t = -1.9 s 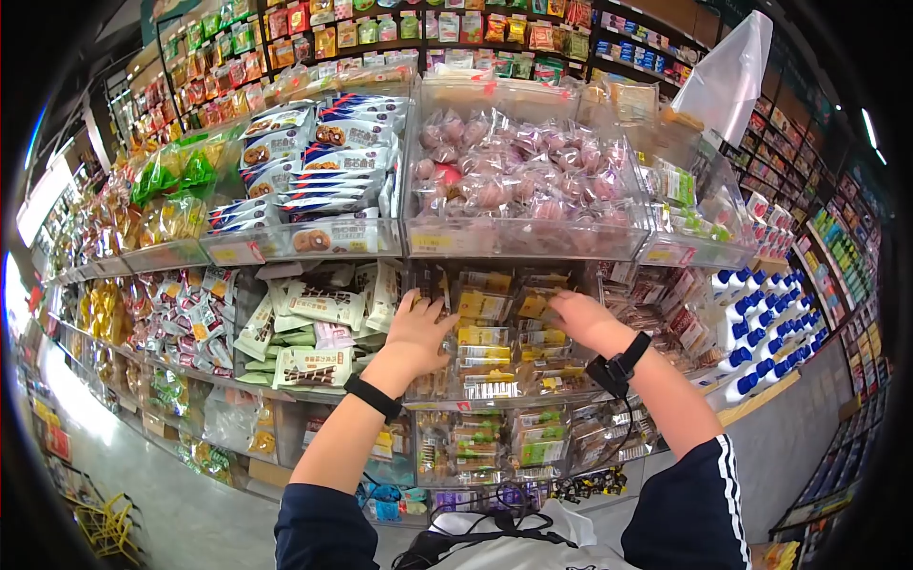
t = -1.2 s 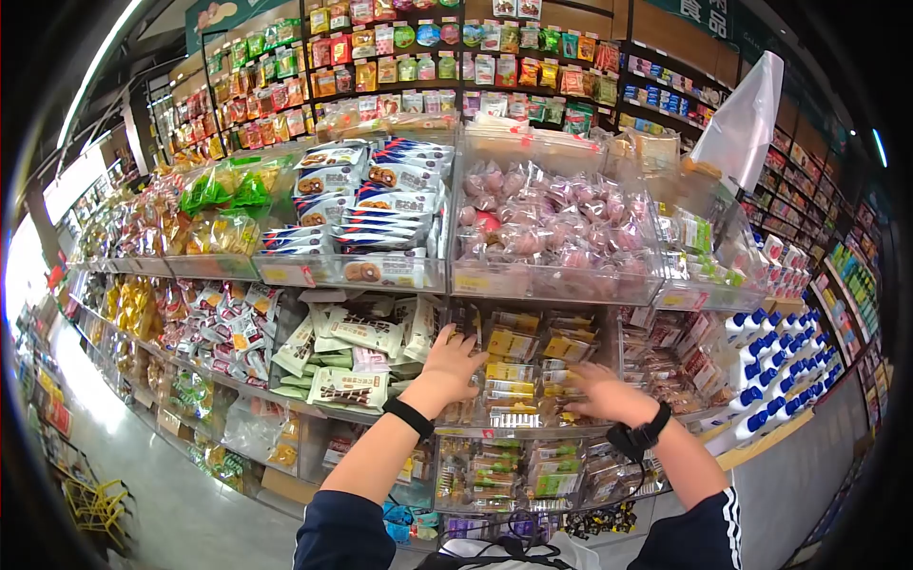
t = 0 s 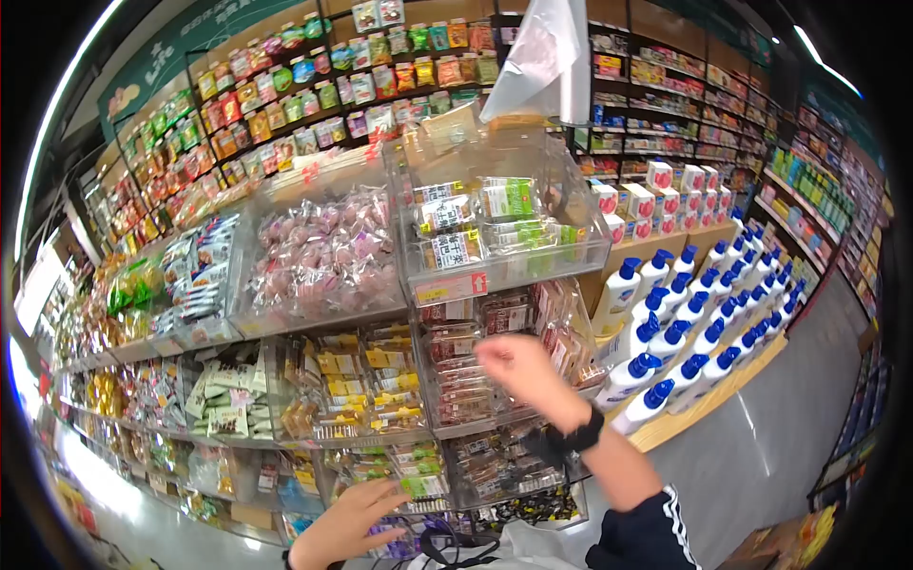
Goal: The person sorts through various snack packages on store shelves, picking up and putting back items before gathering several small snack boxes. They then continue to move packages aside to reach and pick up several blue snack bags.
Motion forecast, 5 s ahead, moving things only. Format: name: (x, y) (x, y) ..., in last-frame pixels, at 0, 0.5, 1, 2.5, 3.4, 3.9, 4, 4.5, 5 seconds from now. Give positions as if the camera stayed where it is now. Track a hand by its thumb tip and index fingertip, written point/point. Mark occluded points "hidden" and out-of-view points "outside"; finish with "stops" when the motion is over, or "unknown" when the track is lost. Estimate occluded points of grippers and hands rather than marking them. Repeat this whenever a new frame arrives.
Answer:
red-label snack packet: (505, 313) (471, 313) (464, 313) (456, 358) stops
brown dried tofu packet: hidden hidden hidden hidden hidden hidden (488, 481) (482, 483) (511, 476)
left hand: (401, 528)/(404, 494) (457, 466)/(452, 422) (456, 471)/(448, 422) (456, 474)/(448, 421) (455, 472)/(451, 422) (444, 461)/(448, 431) (429, 455)/(436, 442) (406, 494)/(409, 488) (425, 512)/(423, 494)
right hand: (482, 361)/(478, 350) (464, 305)/(469, 304) (483, 300)/(491, 306) (504, 339)/(506, 322) (584, 375)/(581, 368) (551, 452)/(545, 443) (518, 475)/(514, 462) (489, 493)/(494, 472) (529, 480)/(533, 461)

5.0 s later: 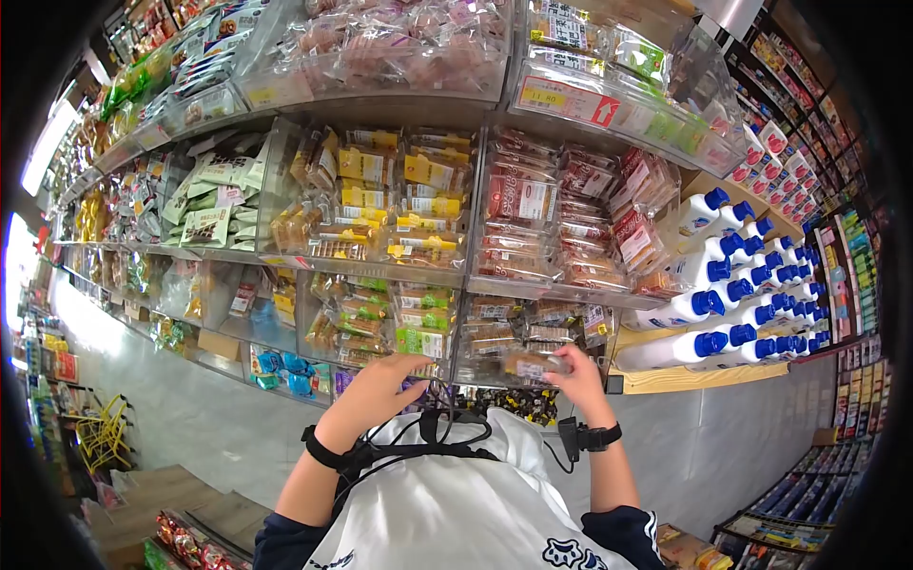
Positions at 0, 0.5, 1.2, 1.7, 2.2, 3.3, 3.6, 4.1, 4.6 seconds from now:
brown dried tofu packet: (532, 368) (489, 366) (494, 359) (483, 366) stops
left hand: (424, 387)/(427, 362) (427, 388)/(429, 364) (423, 386)/(424, 362) (420, 387)/(422, 362) (417, 389)/(418, 362) (416, 385)/(416, 359) (422, 384)/(423, 360) (434, 366)/(435, 339) (430, 364)/(432, 342)
right hand: (544, 378)/(555, 356) (501, 374)/(507, 352) (516, 373)/(519, 355) (491, 378)/(494, 368) (498, 350)/(495, 335) (507, 319)/(506, 309) (503, 330)/(505, 320) (562, 316)/(561, 293) (504, 349)/(506, 334)

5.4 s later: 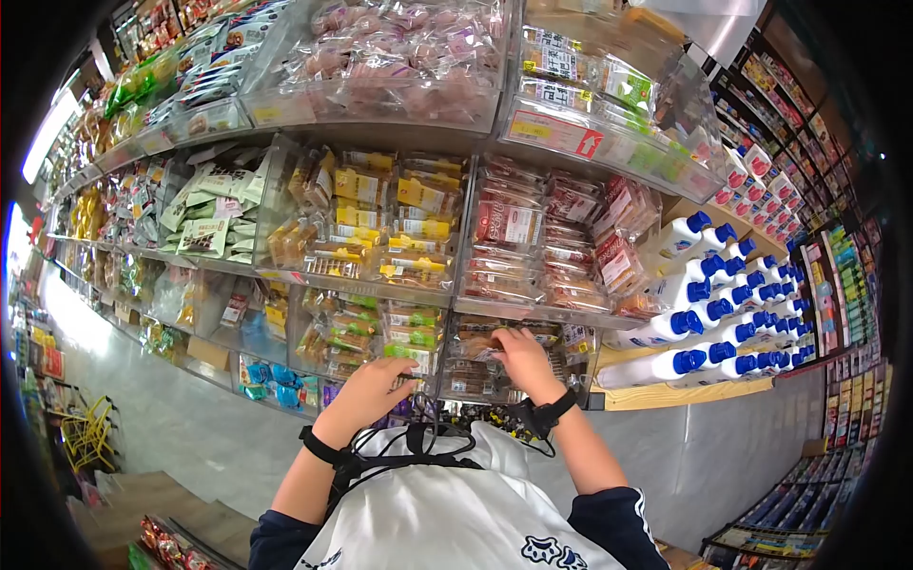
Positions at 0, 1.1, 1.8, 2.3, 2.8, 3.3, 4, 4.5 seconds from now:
brown dried tofu packet: hidden (577, 340) (577, 340) (577, 340) (577, 340) (576, 341) (508, 386) (472, 385)
left hand: (414, 385)/(413, 367) (411, 385)/(411, 368) (415, 387)/(415, 367) (409, 389)/(409, 371) (409, 385)/(409, 369) (405, 384)/(406, 367) (406, 383)/(408, 363) (441, 393)/(445, 373)
right hand: (493, 356)/(496, 339) (525, 372)/(527, 350) (536, 380)/(546, 356) (478, 378)/(480, 370) (483, 371)/(484, 365) (582, 343)/(593, 335) (526, 386)/(534, 381) (484, 388)/(490, 381)

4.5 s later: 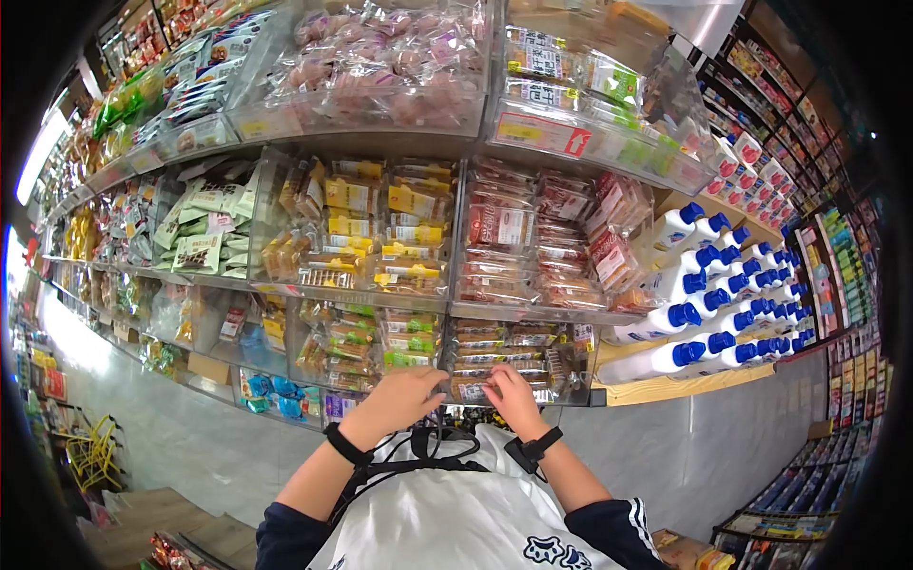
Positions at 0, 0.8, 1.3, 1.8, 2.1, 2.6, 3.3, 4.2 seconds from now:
brown dried tofu packet: (581, 335) (585, 337) (547, 365) (535, 350) (534, 353) (534, 353) (534, 353) hidden
brown dried tofu packet: hidden hidden hidden hidden hidden (573, 336) (589, 350) (536, 364)
left hand: (441, 398)/(445, 378) (457, 414)/(463, 398) (456, 414)/(463, 398) (455, 414)/(468, 394) stops
right hand: (484, 390)/(491, 383) (589, 345)/(600, 340) (565, 367)/(573, 362) (555, 351)/(555, 344) (591, 353)/(590, 348) (565, 340)/(574, 339) (594, 365)/(600, 370) (555, 359)/(559, 352)

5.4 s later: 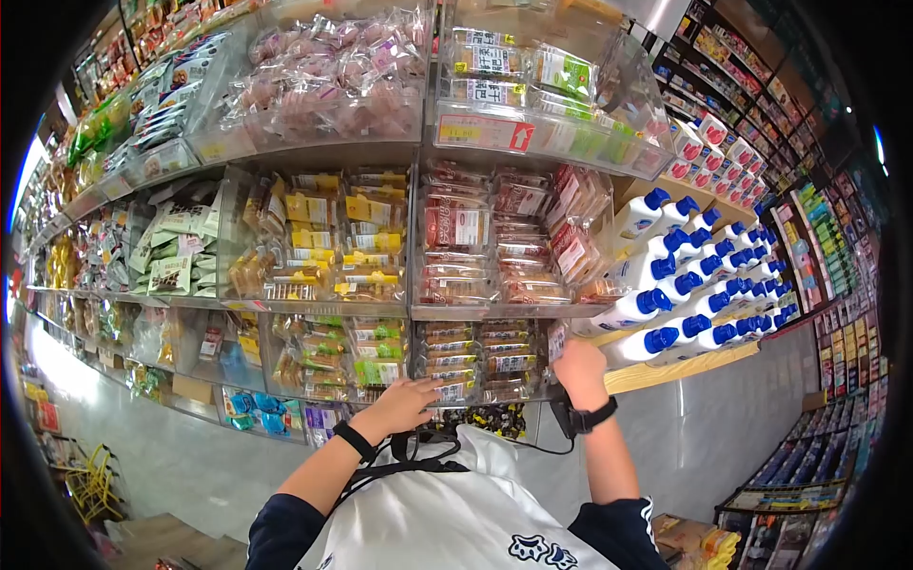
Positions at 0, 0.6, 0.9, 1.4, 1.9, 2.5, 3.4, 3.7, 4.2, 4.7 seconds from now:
brown dried tofu packet: (556, 343) (563, 378) (556, 346) (546, 325) (547, 336) hidden hidden hidden hidden hidden
brown dried tofu packet: (506, 390) (506, 390) (506, 390) (506, 390) (506, 390) (502, 391) (497, 386) (508, 363) (504, 380) (504, 379)
right hand: (562, 357)/(566, 357) (575, 387)/(578, 388) (563, 358)/(568, 355) (541, 332)/(546, 319) (574, 344)/(571, 336) (507, 405)/(511, 389) (512, 393)/(506, 379) (536, 369)/(530, 354) (521, 379)/(521, 366) (512, 380)/(516, 375)

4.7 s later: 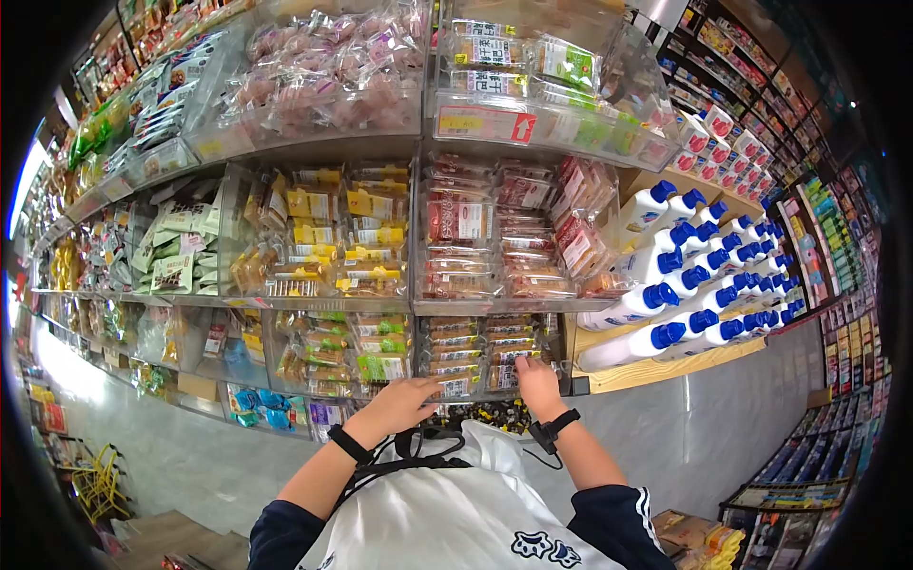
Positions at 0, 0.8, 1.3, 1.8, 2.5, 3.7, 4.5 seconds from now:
green-label snack packet: hidden (632, 119) (632, 119) (632, 119) (632, 119) (622, 119) (586, 46)
left hand: (435, 407)/(443, 387) (437, 416)/(446, 394) (391, 357)/(401, 341) (333, 354)/(335, 319) (306, 351)/(311, 311) (444, 117)/(466, 79) (444, 125)/(464, 83)
right hand: (517, 376)/(521, 370) (508, 394)/(515, 381) (506, 401)/(513, 396) (528, 340)/(534, 329) (715, 87)/(711, 77) (634, 127)/(639, 120) (622, 47)/(618, 46)

